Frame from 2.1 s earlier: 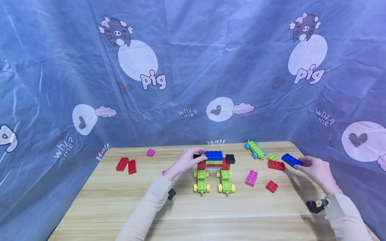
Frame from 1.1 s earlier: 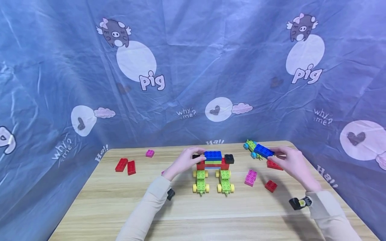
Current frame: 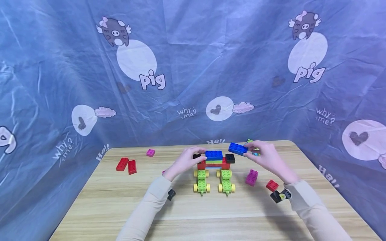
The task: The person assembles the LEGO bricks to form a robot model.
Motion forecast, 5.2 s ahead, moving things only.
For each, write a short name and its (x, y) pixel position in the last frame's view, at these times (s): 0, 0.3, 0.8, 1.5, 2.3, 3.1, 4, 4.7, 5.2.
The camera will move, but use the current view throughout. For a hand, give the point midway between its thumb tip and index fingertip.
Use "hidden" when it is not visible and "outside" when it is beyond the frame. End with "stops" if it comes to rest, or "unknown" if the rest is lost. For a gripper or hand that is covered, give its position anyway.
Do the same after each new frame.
long blue brick: (238, 149) (231, 149) (223, 150) (217, 151) stops
right hand: (249, 152) (243, 151) (233, 152) (227, 153) (224, 152) stops

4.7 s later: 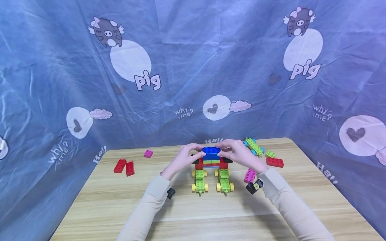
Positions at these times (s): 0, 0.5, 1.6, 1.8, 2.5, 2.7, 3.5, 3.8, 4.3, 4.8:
left hand: (209, 152) (210, 153) (209, 152) (207, 152) (186, 152) (175, 153) (139, 163) (140, 170) stops

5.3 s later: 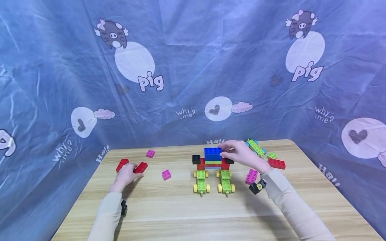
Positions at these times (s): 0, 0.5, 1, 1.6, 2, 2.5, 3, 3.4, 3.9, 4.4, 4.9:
long red brick: (141, 168) (142, 169) (145, 166) (157, 158) (169, 154) (180, 150) (191, 148) (197, 146) (203, 146) (205, 148) (206, 148)
left hand: (142, 173) (142, 173) (145, 168) (156, 160) (168, 156) (180, 152) (191, 150) (197, 147) (203, 148) (205, 149) (207, 149)

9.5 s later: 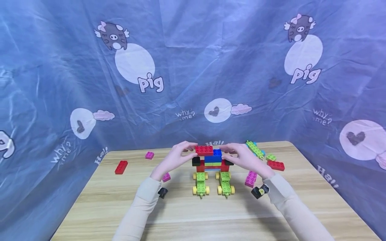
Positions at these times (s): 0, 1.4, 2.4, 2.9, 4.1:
long red brick: (276, 165) (275, 165) (275, 171) (275, 171) (264, 162)
right hand: (225, 153) (277, 169) (283, 172) (282, 174) (271, 163)

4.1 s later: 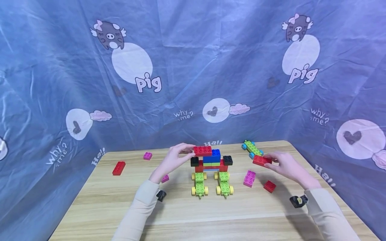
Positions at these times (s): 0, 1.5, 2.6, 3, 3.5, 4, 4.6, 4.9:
long red brick: (262, 161) (235, 149) (221, 150) stops
right hand: (269, 163) (242, 152) (226, 151) (226, 151) stops

